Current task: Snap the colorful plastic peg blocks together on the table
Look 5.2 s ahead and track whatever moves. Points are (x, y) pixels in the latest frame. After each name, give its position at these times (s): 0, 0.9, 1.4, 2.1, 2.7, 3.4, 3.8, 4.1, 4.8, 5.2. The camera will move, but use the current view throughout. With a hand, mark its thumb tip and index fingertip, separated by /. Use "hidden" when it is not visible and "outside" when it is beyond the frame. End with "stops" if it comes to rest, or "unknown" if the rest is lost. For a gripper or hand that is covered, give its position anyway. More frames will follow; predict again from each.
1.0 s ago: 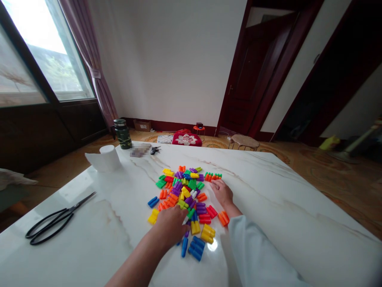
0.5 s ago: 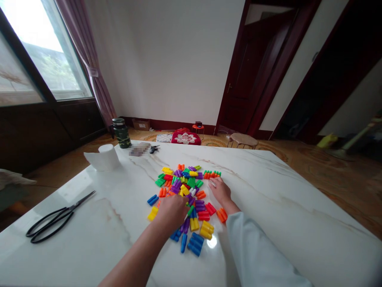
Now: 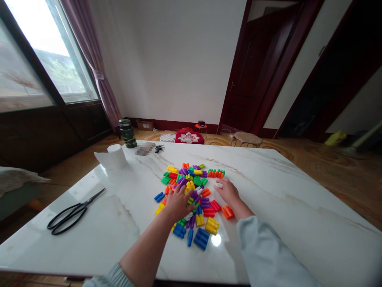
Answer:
yellow three-peg block: (212, 226) (212, 226) (212, 226) (209, 226) (199, 194) (202, 184) (202, 183) (198, 188) (206, 186) (213, 182)
white three-peg block: (188, 216) (188, 216) (188, 216) (188, 199) (188, 186) (192, 185) (188, 180) (190, 179) (198, 185) (193, 182)
orange peg block: (227, 212) (214, 192) hidden hidden hidden hidden hidden hidden hidden hidden
left hand: (196, 206)/(194, 190) (186, 196)/(191, 193) (180, 204)/(183, 203) (184, 202)/(185, 205) (187, 183)/(188, 187) (193, 182)/(190, 185) (187, 180)/(190, 182) (188, 180)/(191, 180) (196, 184)/(199, 186) (194, 180)/(195, 185)
right hand: (218, 187)/(216, 183) (209, 193)/(213, 190) (214, 216)/(214, 211) (214, 236)/(210, 225) (197, 198)/(196, 188) (200, 187)/(200, 183) (204, 185)/(202, 178) (201, 189)/(201, 183) (200, 190)/(202, 182) (214, 186)/(216, 180)

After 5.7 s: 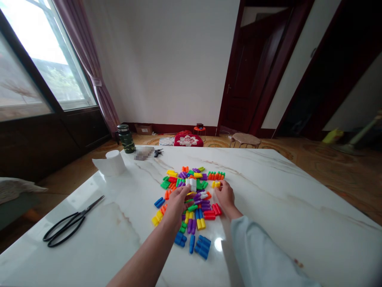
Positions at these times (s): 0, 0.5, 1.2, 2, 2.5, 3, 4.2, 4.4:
white three-peg block: (192, 185) (191, 184) (193, 186) (200, 211) stops
left hand: (192, 183)/(194, 188) (193, 183)/(193, 189) (197, 188)/(194, 193) (169, 211)/(175, 211) (166, 225)/(171, 220) (174, 175)/(172, 168) (175, 172)/(175, 168) (180, 179)/(178, 176)
right hand: (217, 187)/(217, 183) (214, 183)/(216, 178) (194, 187)/(193, 177) (199, 215)/(204, 218) (199, 213)/(204, 214) (183, 242)/(187, 235) (185, 234)/(187, 229) (186, 215)/(190, 197)

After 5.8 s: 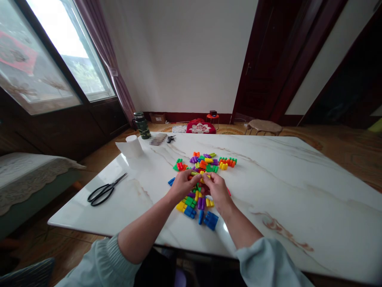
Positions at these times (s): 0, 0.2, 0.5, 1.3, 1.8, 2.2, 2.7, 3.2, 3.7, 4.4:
yellow peg block: (197, 175) (219, 173) (208, 180) hidden hidden hidden hidden hidden hidden hidden
small yellow peg block: (181, 206) (181, 206) (181, 206) (181, 206) (181, 206) (181, 206) (181, 204) (196, 173) (208, 171) (201, 186)
right hand: (202, 172)/(203, 175) (216, 169)/(217, 172) (209, 181)/(207, 179) (207, 178)/(204, 171) (204, 180)/(200, 178) (202, 182)/(198, 182) (200, 185)/(196, 185) (198, 178)/(198, 172) (207, 173)/(209, 171) (202, 188)/(201, 185)

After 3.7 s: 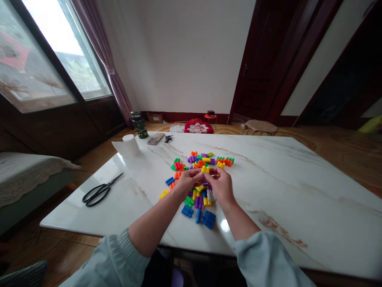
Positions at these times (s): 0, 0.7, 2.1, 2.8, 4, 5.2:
small yellow peg block: (205, 170) (199, 185) hidden hidden hidden hidden
yellow multi-peg block: hidden hidden hidden (191, 176) (196, 177) (205, 167)
left hand: (206, 172)/(207, 173) (186, 192)/(186, 177) (193, 182)/(198, 179) (178, 176)/(184, 174) (190, 183)/(193, 176) (206, 176)/(200, 178)
right hand: (204, 172)/(207, 170) (200, 187)/(199, 184) (235, 168)/(235, 166) (234, 168)/(235, 165) (203, 178)/(200, 177) (202, 168)/(207, 168)

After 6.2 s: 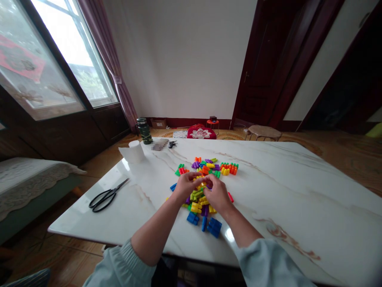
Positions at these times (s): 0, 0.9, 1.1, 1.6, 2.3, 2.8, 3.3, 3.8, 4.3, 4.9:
yellow multi-peg block: (203, 180) (210, 177) (233, 173) (234, 177) (234, 174) stops
left hand: (207, 179)/(204, 176) (205, 180)/(203, 175) (202, 178)/(202, 176) (200, 179)/(200, 177) (197, 179)/(197, 178) (183, 183)/(187, 180) (173, 199)/(180, 189) (183, 197)/(185, 186) (188, 196)/(190, 183) (186, 192)/(187, 179)
right hand: (205, 186)/(203, 182) (211, 180)/(213, 174) (228, 177)/(232, 172) (235, 180)/(235, 176) (237, 177)/(239, 172) (221, 173)/(218, 171) (211, 181)/(209, 182) (209, 183)/(207, 183) (217, 201)/(220, 197) (219, 206)/(214, 201)

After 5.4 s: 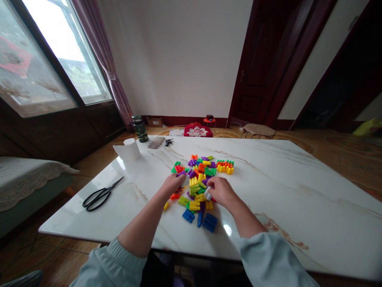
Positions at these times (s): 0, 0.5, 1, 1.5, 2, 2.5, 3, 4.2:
white three-peg block: (208, 193) (200, 188) (201, 190) (198, 193) (198, 192) (202, 184) (201, 176) (222, 175)
small white peg block: (184, 179) (194, 180) (195, 183) (197, 184) (198, 184) (192, 186) (191, 179) (190, 176)
left hand: (186, 177)/(185, 182) (193, 174)/(193, 182) (195, 177)/(193, 183) (200, 178)/(195, 183) (202, 179)/(197, 176) (198, 178)/(196, 181) (203, 180)/(197, 179) (202, 177)/(197, 175)
right hand: (212, 189)/(206, 187) (205, 186)/(199, 180) (203, 188)/(198, 183) (201, 190)/(198, 174) (201, 191)/(198, 177) (205, 182)/(202, 170) (199, 178)/(203, 176) (220, 177)/(224, 174)

